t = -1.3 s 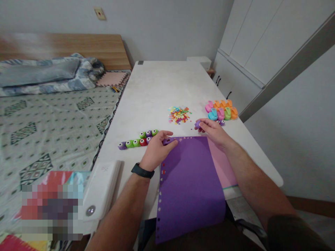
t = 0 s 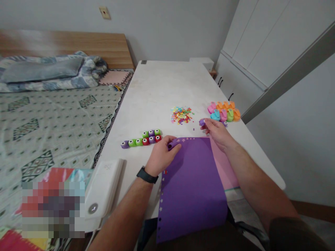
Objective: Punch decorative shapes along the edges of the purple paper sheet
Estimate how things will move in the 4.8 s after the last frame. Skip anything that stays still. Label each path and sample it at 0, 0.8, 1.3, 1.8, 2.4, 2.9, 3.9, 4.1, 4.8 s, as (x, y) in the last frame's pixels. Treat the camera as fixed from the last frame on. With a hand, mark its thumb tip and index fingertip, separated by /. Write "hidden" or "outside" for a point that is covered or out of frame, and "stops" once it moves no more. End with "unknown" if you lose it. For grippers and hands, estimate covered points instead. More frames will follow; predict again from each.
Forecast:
purple craft punch: (202, 123) (234, 121) (231, 123) stops
right hand: (205, 120)/(201, 122) (232, 121)/(235, 118) (230, 124)/(231, 121) (230, 124)/(231, 122) (232, 125)/(231, 122) (230, 124)/(233, 120) (226, 125)/(225, 121) (226, 125)/(226, 121) (230, 125)/(228, 120)

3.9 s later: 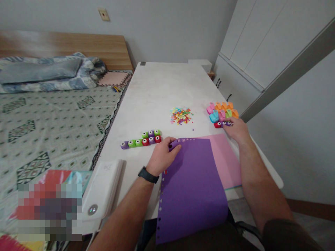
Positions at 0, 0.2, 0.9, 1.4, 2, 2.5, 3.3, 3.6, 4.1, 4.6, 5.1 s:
green craft punch: (146, 135) (146, 135) (146, 135) (146, 135) (146, 135) (146, 135) (146, 135) (146, 135) (146, 135) (144, 136) (152, 120)
right hand: (224, 125)/(224, 121) (225, 125)/(224, 122) (228, 125)/(226, 121) (230, 125)/(229, 121) (230, 125)/(229, 121) (219, 126)/(227, 118) (219, 125)/(226, 118) (222, 122)/(227, 114) (170, 128)/(169, 122) (144, 136)/(143, 134) (154, 119)/(155, 117)

